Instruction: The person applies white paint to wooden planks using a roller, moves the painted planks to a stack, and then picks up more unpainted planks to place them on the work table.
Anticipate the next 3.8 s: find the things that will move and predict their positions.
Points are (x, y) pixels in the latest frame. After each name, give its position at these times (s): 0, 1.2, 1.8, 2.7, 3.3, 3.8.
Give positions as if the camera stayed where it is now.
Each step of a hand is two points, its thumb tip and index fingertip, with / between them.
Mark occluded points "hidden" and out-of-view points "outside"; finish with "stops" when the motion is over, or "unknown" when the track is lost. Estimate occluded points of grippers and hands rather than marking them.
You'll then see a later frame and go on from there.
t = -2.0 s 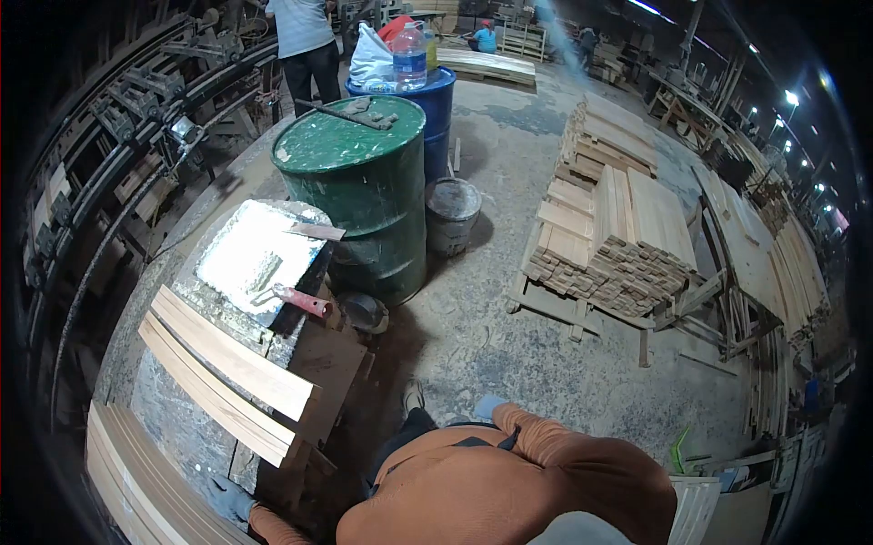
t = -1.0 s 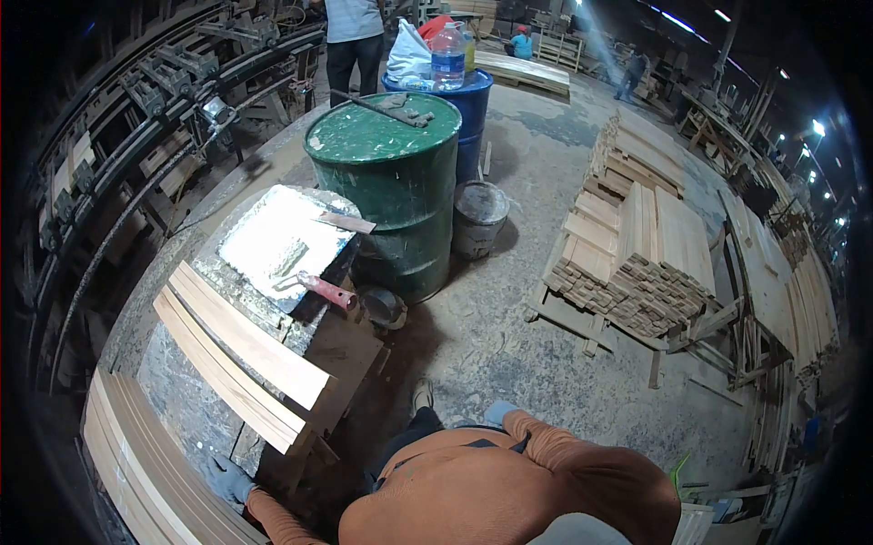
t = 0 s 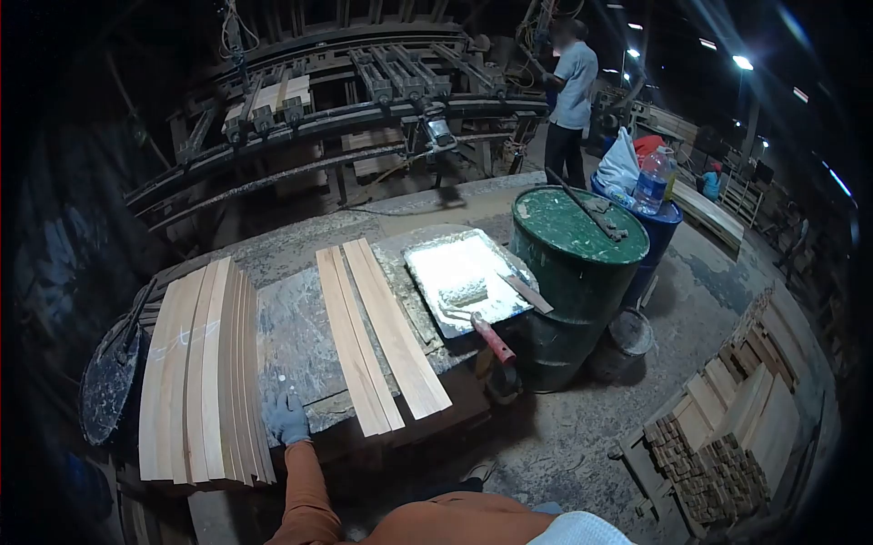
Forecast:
right hand: (532, 514)/(534, 515) (524, 501)/(527, 503) (526, 496)/(529, 498) (530, 505)/(533, 507) (532, 517)/(534, 518) (534, 516)/(536, 518)

